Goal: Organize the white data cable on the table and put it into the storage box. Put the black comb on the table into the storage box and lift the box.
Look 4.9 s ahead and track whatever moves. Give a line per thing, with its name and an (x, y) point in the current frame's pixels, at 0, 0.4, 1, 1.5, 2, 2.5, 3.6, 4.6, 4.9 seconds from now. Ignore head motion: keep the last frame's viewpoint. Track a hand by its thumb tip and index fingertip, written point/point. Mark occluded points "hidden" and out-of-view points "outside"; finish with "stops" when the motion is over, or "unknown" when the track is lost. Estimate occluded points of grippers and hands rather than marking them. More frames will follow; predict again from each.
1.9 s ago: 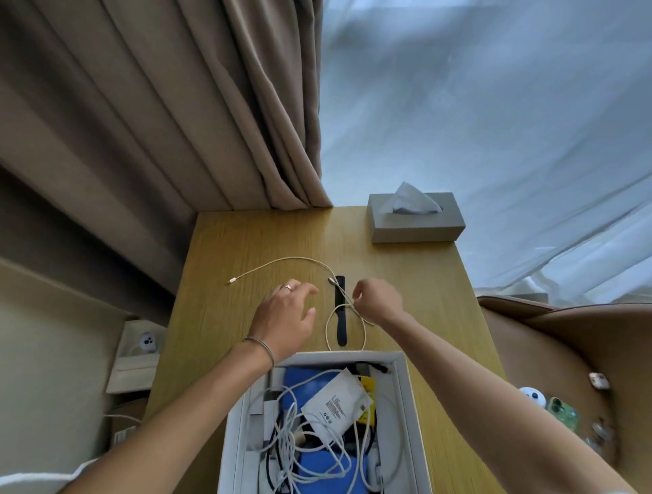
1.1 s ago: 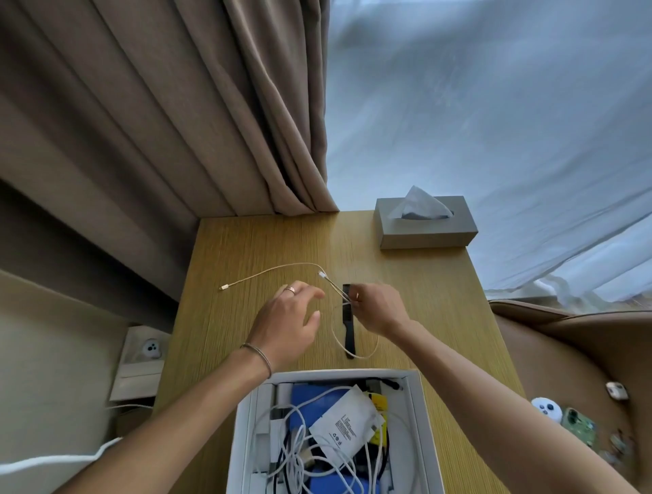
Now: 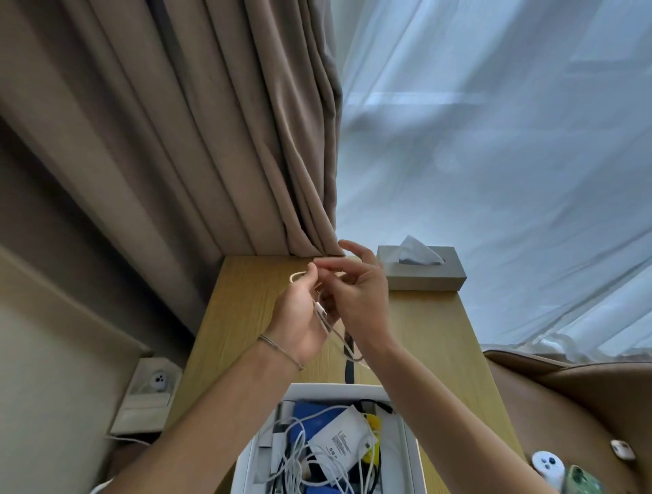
white data cable: (326, 318) (286, 311) (324, 391) (324, 461) (322, 470) stops
black comb: (349, 356) (349, 356) (349, 356) (349, 356) (349, 356) (349, 352) (348, 332) (386, 448) (390, 473)
left hand: (315, 264)/(343, 266) (248, 237)/(262, 251) (290, 322)/(302, 348) (305, 400)/(333, 414) (282, 411)/(292, 397) (277, 392)/(279, 391) (275, 393)/(279, 393) (269, 397)/(270, 372) (247, 443)/(234, 466)
right hand: (320, 272)/(318, 256) (337, 367)/(334, 391) (357, 363)/(349, 371) (336, 429)/(331, 446) (331, 416)/(348, 433) (348, 355)/(352, 356) (353, 350)/(352, 351) (396, 466)/(395, 484) (401, 443)/(424, 477)

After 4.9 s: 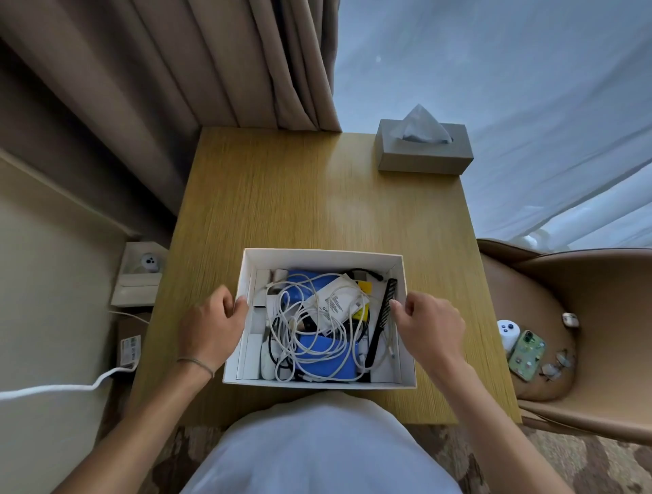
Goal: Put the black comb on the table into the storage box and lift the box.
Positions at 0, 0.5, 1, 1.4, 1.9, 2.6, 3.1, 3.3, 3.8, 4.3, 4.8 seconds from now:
white data cable: (314, 327) (316, 327) (339, 328) (356, 367) outside outside hidden hidden hidden hidden hidden
black comb: (380, 323) (386, 324) (417, 334) (442, 407) outside hidden hidden hidden hidden hidden hidden
white storage box: (321, 319) (324, 321) (349, 322) (374, 367) outside outside hidden hidden hidden hidden hidden
left hand: (242, 299)/(231, 317) (241, 304)/(233, 333) (260, 297)/(245, 326) (289, 302)/(263, 325) (380, 448)/(336, 465) outside unknown
right hand: (392, 300)/(412, 325) (403, 305)/(415, 332) (439, 319)/(451, 348) (492, 401)/(487, 441) outside unknown

